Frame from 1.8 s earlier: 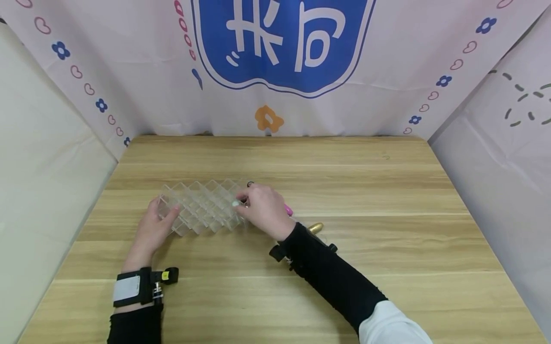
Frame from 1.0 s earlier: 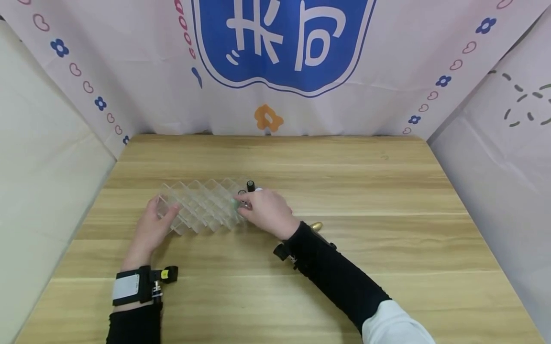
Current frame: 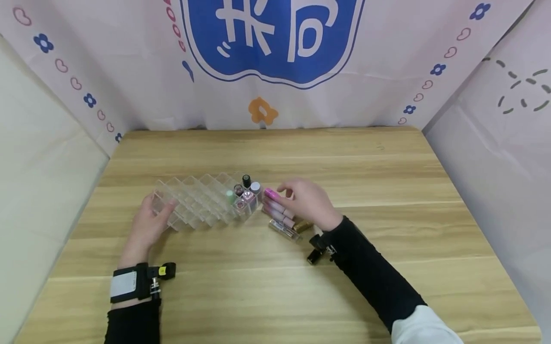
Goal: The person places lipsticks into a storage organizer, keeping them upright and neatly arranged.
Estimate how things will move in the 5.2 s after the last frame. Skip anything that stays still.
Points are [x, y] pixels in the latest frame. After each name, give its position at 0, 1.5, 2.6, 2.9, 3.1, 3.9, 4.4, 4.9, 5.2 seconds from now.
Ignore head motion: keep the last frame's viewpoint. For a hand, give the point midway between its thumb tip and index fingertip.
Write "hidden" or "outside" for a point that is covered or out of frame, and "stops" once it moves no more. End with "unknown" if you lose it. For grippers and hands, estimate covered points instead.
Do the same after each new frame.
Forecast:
gold lipstick: [304, 226] [307, 224] [308, 222] [305, 219] [301, 214] [256, 192] [237, 192] [223, 198] [223, 199]
right hand: [268, 196] [305, 224] [307, 222] [304, 218] [298, 213] [248, 191] [226, 190] [214, 196] [213, 200]

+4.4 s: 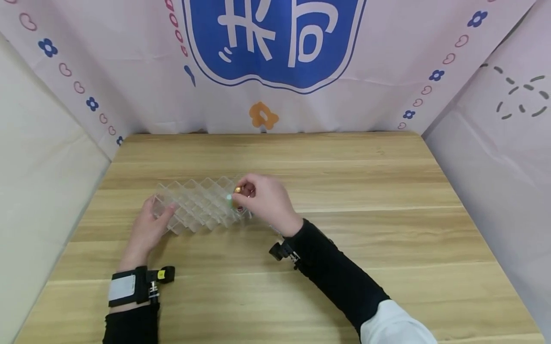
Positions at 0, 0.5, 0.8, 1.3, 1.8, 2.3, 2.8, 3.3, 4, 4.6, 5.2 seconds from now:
gold lipstick: [237, 196] [223, 202] [223, 203] [222, 208] stops
black lipstick with gold band: [322, 248] [322, 248] [322, 248] [322, 248] [322, 248] [322, 248] [322, 248] [322, 248] [322, 248] [318, 255] [319, 263]
right hand: [226, 194] [214, 200] [213, 203] [212, 209] [212, 212] [212, 212] [215, 206] [249, 204] [290, 219] [312, 234] [319, 251]

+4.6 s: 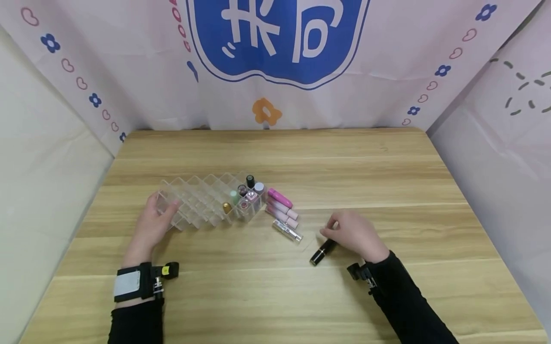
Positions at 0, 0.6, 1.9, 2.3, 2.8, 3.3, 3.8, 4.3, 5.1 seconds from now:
black lipstick with gold band: [324, 251] [325, 260] [322, 233] [315, 208] [302, 185] [282, 171] [266, 166] [254, 161] [245, 172]
right hand: [316, 230] [323, 248] [317, 222] [309, 204] [294, 177] [272, 162] [256, 157] [246, 153] [234, 167]

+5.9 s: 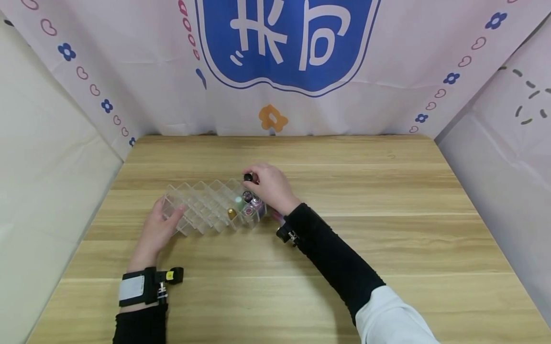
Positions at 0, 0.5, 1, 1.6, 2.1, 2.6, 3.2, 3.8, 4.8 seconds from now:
right hand: [236, 179] [236, 181] [237, 181] [254, 182] [273, 194] [280, 204] [281, 207] [282, 208] [280, 193]

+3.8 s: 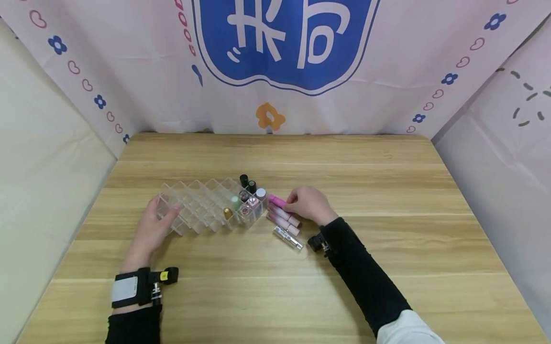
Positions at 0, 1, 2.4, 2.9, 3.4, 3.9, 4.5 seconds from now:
hot pink lipstick: [281, 204] [284, 196] [277, 180] [261, 177] [247, 180] [241, 183] [239, 185]
pale pink gradient lipstick: [286, 216] [288, 213] [287, 214] [287, 207] [302, 184] [328, 146] [328, 146]
right hand: [278, 208] [277, 192] [266, 177] [251, 172] [236, 176] [230, 180] [225, 186]

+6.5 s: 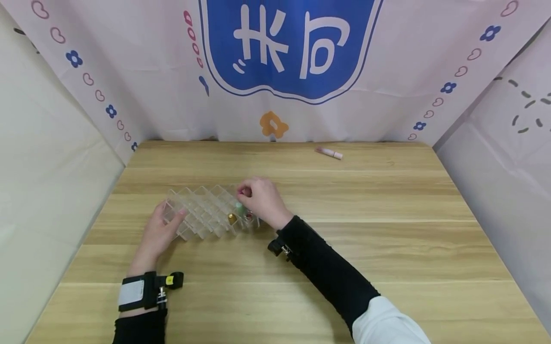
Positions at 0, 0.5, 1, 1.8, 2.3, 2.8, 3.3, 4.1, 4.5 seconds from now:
pale pink gradient lipstick: [284, 227] [284, 227] [284, 227] [284, 227] [286, 228] [286, 228] [288, 223] [290, 213] [290, 204]
right hand: [230, 194] [248, 194] [265, 202] [284, 226] [289, 235] [290, 235] [292, 229] [285, 210] [283, 199]

